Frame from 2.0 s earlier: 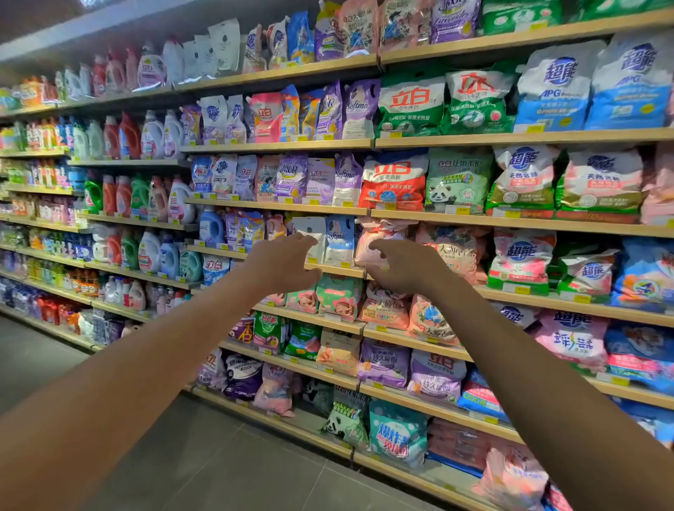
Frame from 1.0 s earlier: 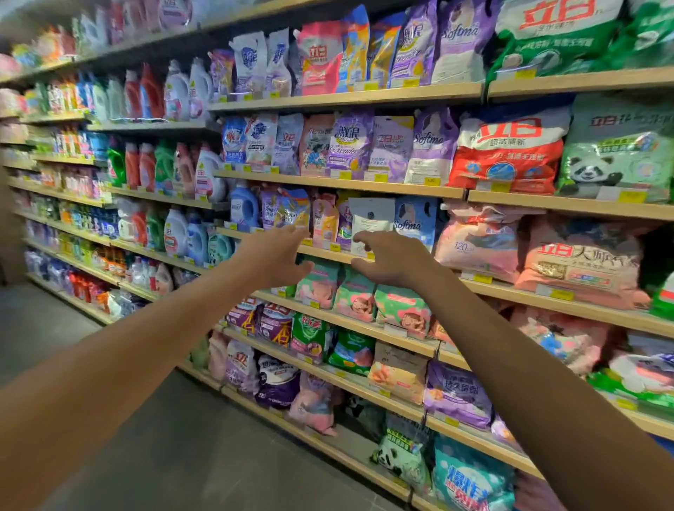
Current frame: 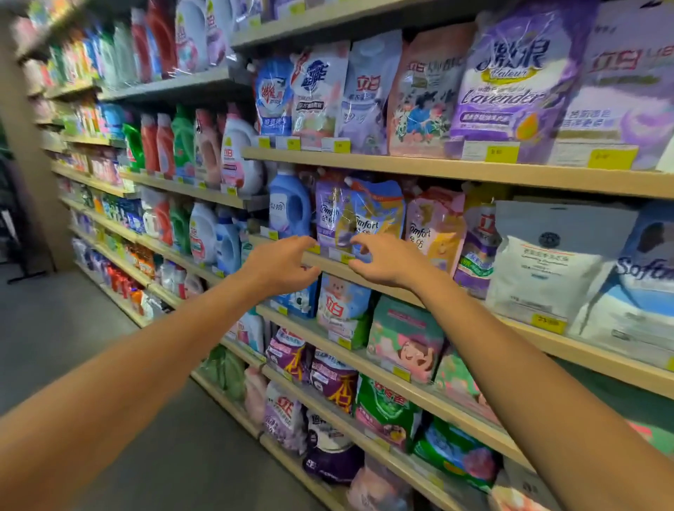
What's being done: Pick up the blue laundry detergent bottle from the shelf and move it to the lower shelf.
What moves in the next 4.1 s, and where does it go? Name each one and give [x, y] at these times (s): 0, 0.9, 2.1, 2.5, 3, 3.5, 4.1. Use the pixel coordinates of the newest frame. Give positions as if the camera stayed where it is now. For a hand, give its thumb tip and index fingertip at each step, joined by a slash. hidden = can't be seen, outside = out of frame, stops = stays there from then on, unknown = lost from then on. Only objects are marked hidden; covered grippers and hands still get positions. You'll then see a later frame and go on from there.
blue laundry detergent bottle: [289, 205] [289, 205] [293, 203] [286, 200] [279, 199] [269, 186] [219, 195]
left hand: [321, 263]/[315, 236] [259, 219]/[262, 200] [282, 216]/[284, 196] [283, 213]/[281, 199] [282, 218]/[275, 201] [265, 205]/[260, 185] [209, 206]/[215, 185]
right hand: [349, 258]/[350, 238] [279, 221]/[289, 215] [287, 216]/[318, 194] [282, 206]/[302, 175] [276, 209]/[289, 178] [268, 201]/[288, 171] [213, 206]/[240, 182]

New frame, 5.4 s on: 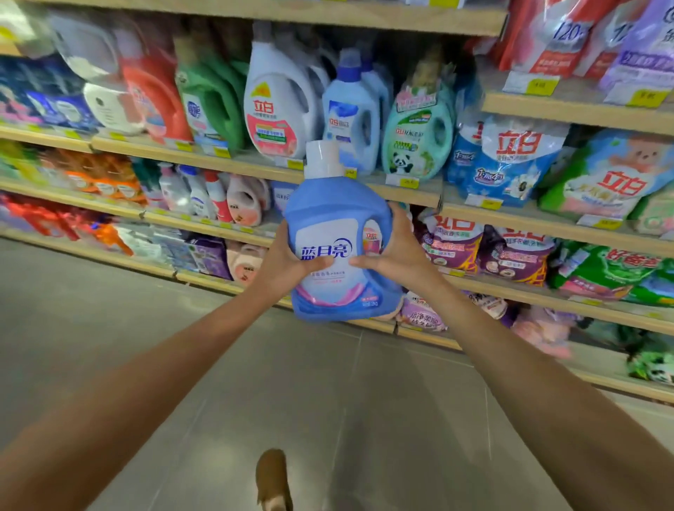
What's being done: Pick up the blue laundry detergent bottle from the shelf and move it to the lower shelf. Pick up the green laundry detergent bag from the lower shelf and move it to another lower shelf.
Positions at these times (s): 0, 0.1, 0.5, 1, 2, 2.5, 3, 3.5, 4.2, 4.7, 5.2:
blue laundry detergent bottle: [338, 241] [317, 243] [267, 239] [271, 241] [282, 208] [285, 199] [287, 200] [291, 202] [288, 203] [285, 221] [285, 221]
left hand: [338, 258]/[309, 219] [308, 258]/[286, 223] [246, 237]/[236, 214] [254, 233]/[250, 221] [263, 222]/[259, 201] [269, 218]/[260, 194] [272, 218]/[263, 198] [276, 215]/[265, 193] [270, 217]/[264, 204] [266, 261]/[266, 258] [274, 279]/[272, 271]
right hand: [348, 256]/[380, 205] [321, 255]/[352, 207] [258, 238]/[289, 212] [261, 234]/[290, 219] [268, 223]/[287, 204] [276, 219]/[294, 197] [277, 219]/[295, 199] [282, 215]/[301, 195] [281, 219]/[295, 207] [285, 259]/[285, 259] [293, 283]/[302, 280]

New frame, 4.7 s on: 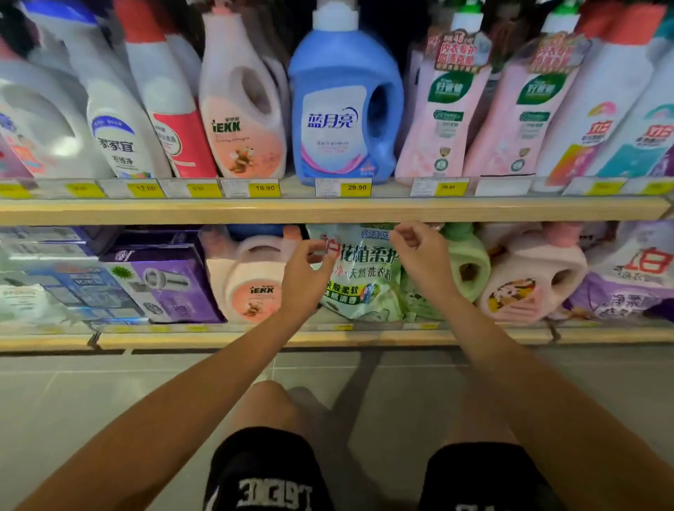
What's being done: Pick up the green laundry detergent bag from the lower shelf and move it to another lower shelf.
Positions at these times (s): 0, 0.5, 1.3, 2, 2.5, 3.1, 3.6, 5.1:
green panda detergent bag: [360, 272] [360, 272] [366, 263] [377, 274] [377, 273] [378, 277] [386, 301] hidden
left hand: [333, 252]/[328, 246] [335, 297]/[323, 281] [338, 293]/[327, 276] [349, 282]/[337, 288] [351, 306]/[338, 282] [352, 311]/[336, 280] [347, 360]/[327, 331] unknown
right hand: [389, 234]/[389, 235] [377, 296]/[390, 286] [379, 280]/[381, 289] [402, 270]/[402, 282] [381, 306]/[393, 279] [384, 307]/[395, 295] [392, 347]/[404, 332] unknown

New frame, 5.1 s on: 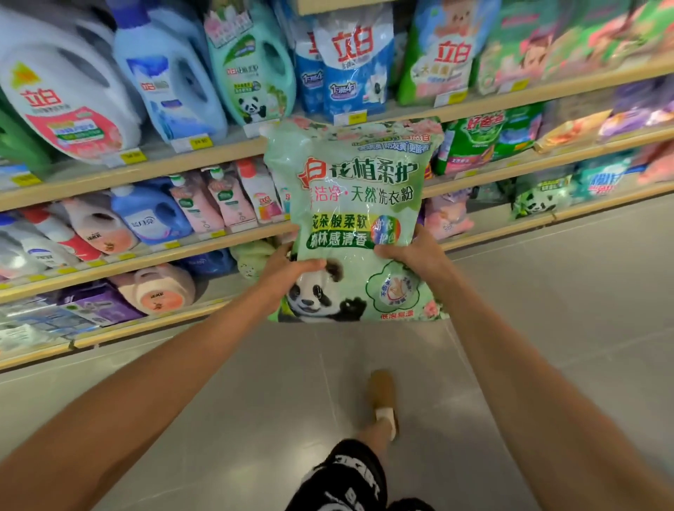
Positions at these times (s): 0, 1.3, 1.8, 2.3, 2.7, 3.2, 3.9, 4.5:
green panda detergent bag: [355, 221] [611, 153] [601, 165] [557, 205] [529, 221] [518, 195] [501, 189] [495, 193]
left hand: [329, 264]/[309, 245] [610, 187]/[566, 185] [597, 191]/[562, 189] [555, 230]/[530, 227] [526, 242]/[512, 238] [510, 209]/[498, 203] [493, 201]/[489, 198] [491, 207]/[483, 201]
right hand: [374, 251]/[387, 233] [643, 171]/[633, 162] [625, 184]/[619, 177] [576, 221]/[576, 212] [546, 233]/[544, 229] [529, 201]/[532, 193] [513, 192]/[516, 184] [509, 215]/[511, 192]

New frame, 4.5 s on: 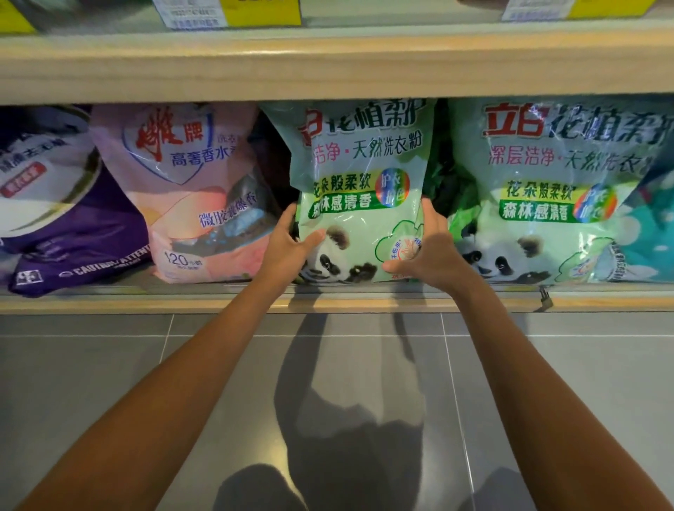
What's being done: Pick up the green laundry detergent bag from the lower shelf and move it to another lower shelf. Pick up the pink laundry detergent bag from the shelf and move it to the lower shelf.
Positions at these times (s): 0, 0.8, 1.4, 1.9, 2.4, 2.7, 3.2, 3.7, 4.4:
green panda detergent bag: [360, 190] [367, 189] [362, 187] [364, 189] [366, 221] stops
left hand: [326, 231]/[313, 206] [328, 236]/[320, 202] [333, 268]/[306, 207] [339, 274]/[315, 215] [337, 281]/[315, 210] unknown
right hand: [381, 270]/[420, 200] [373, 251]/[413, 213] [373, 253]/[415, 212] [381, 264]/[414, 226] [409, 255]/[443, 195] unknown

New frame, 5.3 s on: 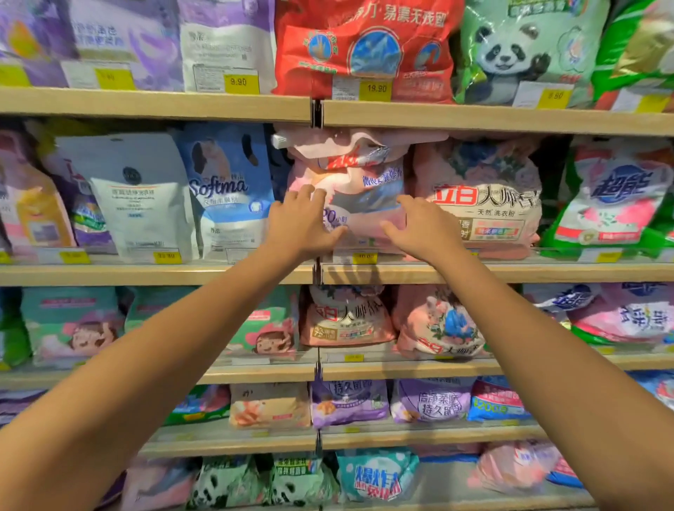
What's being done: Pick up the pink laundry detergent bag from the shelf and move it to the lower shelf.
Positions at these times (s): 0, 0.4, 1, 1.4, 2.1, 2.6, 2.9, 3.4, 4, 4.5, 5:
pink spouted detergent bag: [353, 192] [349, 192] [355, 191] [355, 189] [356, 188] [358, 190] [353, 191] [357, 191] [366, 191] [368, 184] [371, 170]
left hand: [344, 226]/[319, 193] [336, 195]/[299, 184] [337, 193]/[318, 184] [338, 207]/[318, 190] [337, 224]/[319, 202] [335, 221]/[316, 220] [311, 155]/[305, 182] [323, 164]/[317, 171] [323, 189]/[323, 196] [320, 179]/[321, 180] [344, 245]/[322, 185]
right hand: [383, 220]/[400, 203] [365, 189]/[400, 183] [359, 191]/[390, 181] [364, 208]/[385, 190] [368, 218]/[383, 203] [370, 229]/[385, 218] [401, 170]/[392, 206] [383, 153]/[396, 164] [392, 177]/[394, 180] [375, 207]/[382, 195] [369, 214]/[392, 192]

